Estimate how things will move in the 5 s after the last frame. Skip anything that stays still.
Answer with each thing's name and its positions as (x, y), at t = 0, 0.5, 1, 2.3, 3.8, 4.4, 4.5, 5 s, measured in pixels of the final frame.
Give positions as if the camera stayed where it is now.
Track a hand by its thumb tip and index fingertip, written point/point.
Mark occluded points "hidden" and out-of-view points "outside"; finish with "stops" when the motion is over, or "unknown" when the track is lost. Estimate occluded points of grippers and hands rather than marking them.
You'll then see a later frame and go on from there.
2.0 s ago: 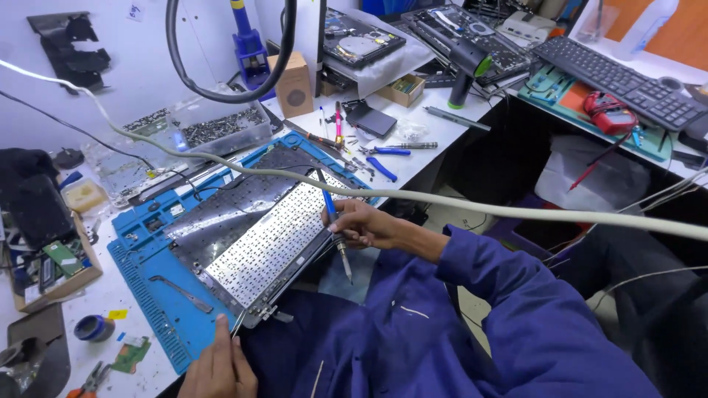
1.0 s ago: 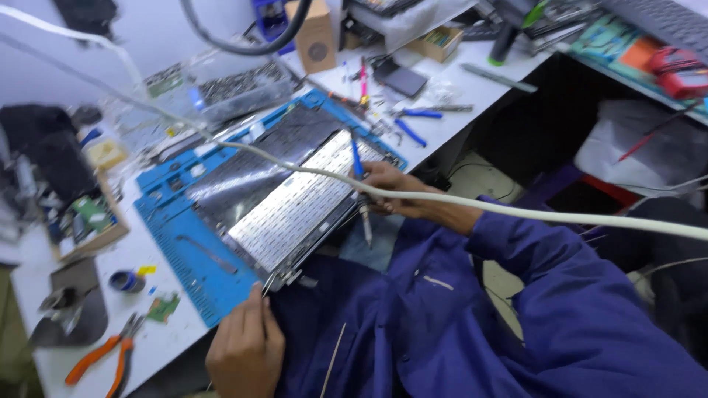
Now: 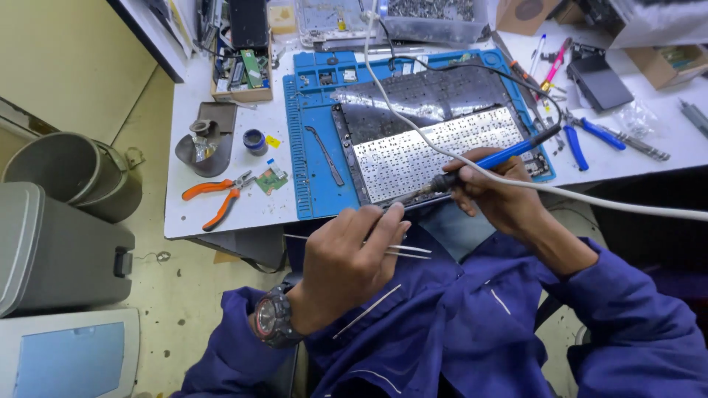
blue soldering iron: (470, 170) (406, 173) (408, 184) (408, 174) (417, 177) (430, 173) (435, 170) (428, 175)
metal tweezers: (360, 244) (343, 228) (345, 230) (332, 230) (334, 221) (352, 226) (352, 226) (354, 235)
left hand: (405, 221)/(401, 211) (384, 191)/(378, 173) (385, 191)/(384, 181) (368, 189)/(367, 175) (363, 190)/(368, 167) (375, 189)/(375, 173) (376, 189)/(377, 173) (381, 199)/(380, 180)
right hand: (461, 171)/(450, 167) (422, 170)/(408, 156) (416, 182)/(416, 175) (438, 171)/(421, 159) (435, 169)/(422, 164) (422, 187)/(408, 170) (426, 182)/(407, 170) (419, 185)/(397, 172)

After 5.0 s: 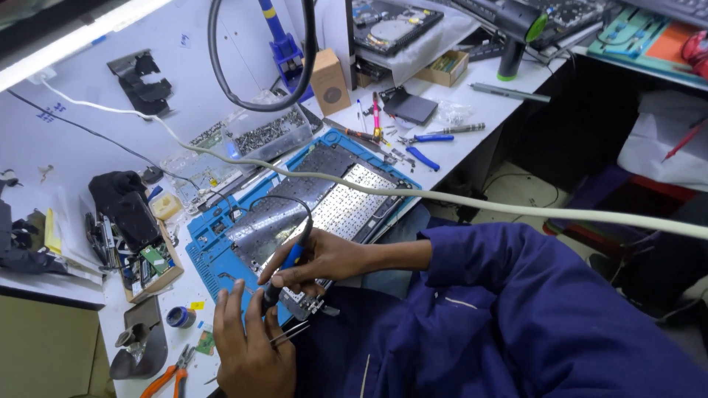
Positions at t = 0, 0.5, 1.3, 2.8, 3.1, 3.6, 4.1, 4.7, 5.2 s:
blue soldering iron: (283, 269) (288, 275) (294, 261) (286, 266) (282, 250) (284, 261) (288, 262) (331, 229) (313, 235)
metal tweezers: (261, 348) (266, 345) (275, 320) (270, 316) (261, 324) (245, 338) (250, 337) (262, 375) (269, 352)
left hand: (267, 306)/(262, 291) (264, 305)/(262, 290) (269, 291)/(265, 277) (265, 290)/(258, 275) (257, 289)/(228, 273) (254, 292)/(246, 280) (261, 293)/(252, 283) (283, 329)/(279, 350) (274, 343)/(279, 319)
right hand: (278, 282)/(261, 282) (282, 291)/(258, 291) (288, 267)/(273, 273) (286, 265)/(263, 268) (284, 251)/(279, 249) (286, 263)/(274, 259) (288, 264)/(277, 262) (330, 244)/(327, 227) (306, 243)/(308, 231)

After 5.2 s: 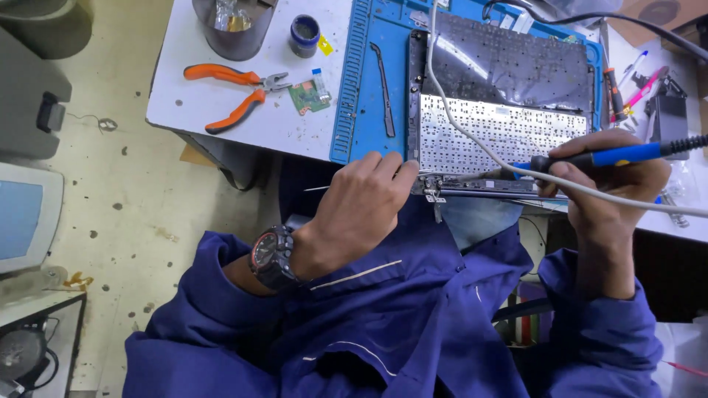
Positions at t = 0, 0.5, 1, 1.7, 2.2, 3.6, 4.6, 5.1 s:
blue soldering iron: (564, 163) (540, 154) (526, 157) (527, 157) (526, 156) (529, 163) (529, 170) (522, 167)
left hand: (376, 185)/(406, 173) (375, 186)/(395, 188) (379, 186)/(395, 189) (378, 188)/(394, 191) (376, 193)/(395, 193) (388, 188)/(394, 203) (407, 169)/(396, 197) (407, 168)/(396, 198)
right hand: (549, 160)/(557, 150) (525, 147)/(532, 142) (509, 154)/(516, 144) (515, 157)/(516, 146) (516, 159)/(515, 147) (510, 169)/(518, 153) (511, 168)/(507, 162) (504, 165)/(502, 160)

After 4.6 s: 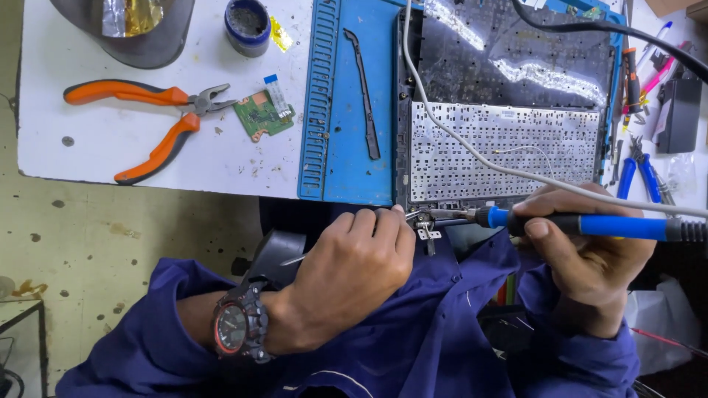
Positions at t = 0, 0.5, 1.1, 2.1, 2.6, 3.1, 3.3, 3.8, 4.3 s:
left hand: (399, 211)/(385, 244) (398, 211)/(385, 245) (398, 214)/(386, 243) (391, 220)/(392, 213) (395, 216)/(401, 210) (392, 218)/(396, 219) (394, 218)/(397, 213) (390, 216)/(400, 211) (391, 214)/(389, 223)

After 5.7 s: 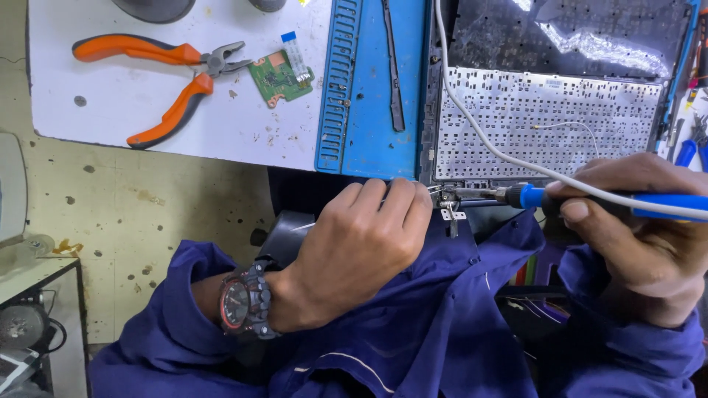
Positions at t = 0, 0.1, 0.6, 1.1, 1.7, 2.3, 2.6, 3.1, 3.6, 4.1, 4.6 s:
right hand: (565, 200)/(564, 190) (566, 197)/(563, 186) (571, 188)/(572, 179) (569, 190)/(570, 177) (568, 184)/(569, 178) (567, 190)/(569, 186) (565, 189)/(568, 183) (562, 190)/(567, 182) (570, 186)/(571, 177) (568, 186)/(573, 181) (568, 185)/(573, 175)

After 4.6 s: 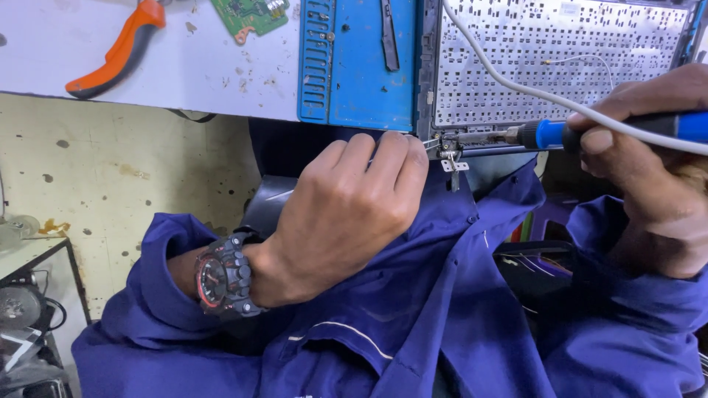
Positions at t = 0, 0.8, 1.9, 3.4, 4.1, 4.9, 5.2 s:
blue soldering iron: (611, 132) (607, 130) (606, 132) (597, 132) (601, 131) (676, 157) (704, 176)
metal tweezers: (355, 171) (355, 171) (357, 161) (358, 162) (360, 165) (365, 167) (372, 182)
left hand: (405, 140)/(399, 154) (406, 140)/(401, 153) (407, 132)/(401, 153) (410, 134)/(395, 168) (412, 136)/(404, 153) (403, 156)/(418, 144) (420, 168)/(427, 159)
right hand: (587, 127)/(590, 115) (584, 125)/(580, 121) (583, 130)/(580, 117) (584, 119)/(574, 117) (591, 124)/(579, 119) (653, 153)/(645, 140) outside/(663, 158)

